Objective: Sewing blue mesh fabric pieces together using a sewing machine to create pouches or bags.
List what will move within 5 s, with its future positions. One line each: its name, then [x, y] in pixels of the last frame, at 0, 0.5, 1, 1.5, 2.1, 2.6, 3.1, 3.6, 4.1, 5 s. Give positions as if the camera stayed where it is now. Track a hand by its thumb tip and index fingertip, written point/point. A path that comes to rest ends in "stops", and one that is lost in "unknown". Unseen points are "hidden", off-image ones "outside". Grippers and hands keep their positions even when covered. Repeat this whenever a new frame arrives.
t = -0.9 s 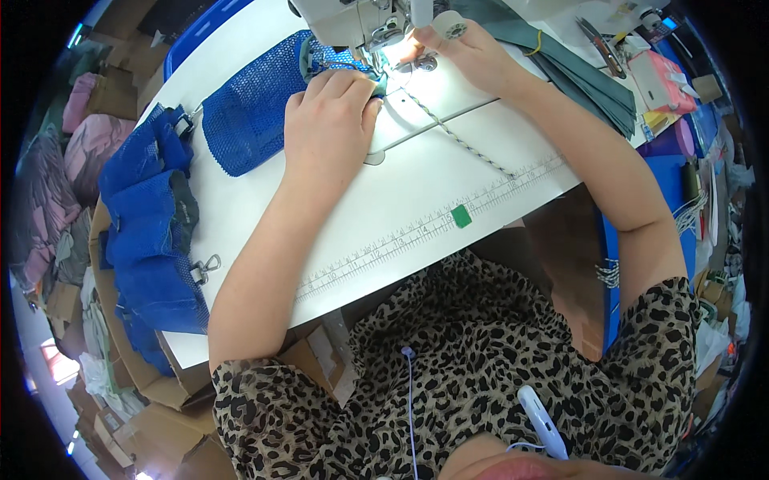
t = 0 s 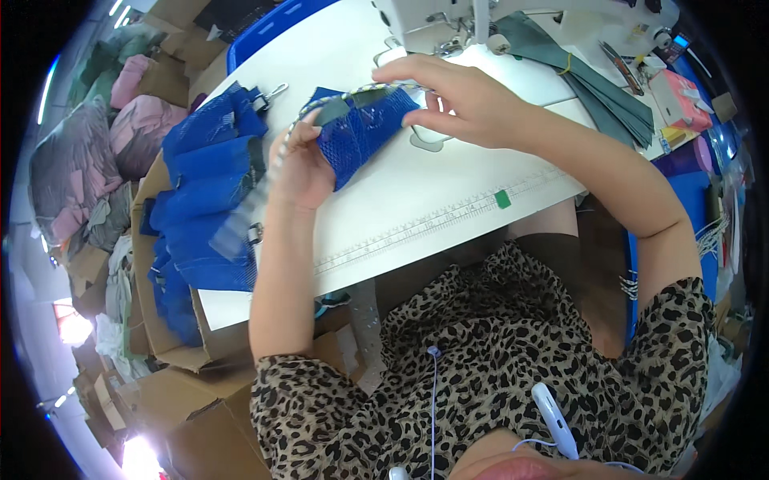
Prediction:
blue mesh pouch with gray trim and striped cord: [358, 130] [364, 122] [355, 127] [355, 119] [328, 81] [241, 122] [145, 233] hidden hidden hidden
blue mesh pouch with metal clip: [208, 254] [208, 254] [208, 254] [208, 254] [208, 254] [208, 254] [208, 254] [200, 246] [206, 212] [338, 130]
left hand: [315, 125]/[340, 101] [338, 100]/[355, 98] [317, 110]/[327, 105] [319, 123]/[310, 117] [294, 121]/[284, 123] [196, 152]/[182, 162] [165, 245]/[139, 230] [192, 276]/[189, 264] [182, 166]/[187, 135] [347, 147]/[337, 142]
right hand: [412, 119]/[389, 87] [374, 92]/[384, 95] [382, 78]/[369, 80] [386, 97]/[371, 84] [387, 109]/[393, 106] [390, 107]/[375, 97] [388, 114]/[377, 115] [386, 120]/[377, 122] [385, 118]/[377, 117] [425, 160]/[421, 141]

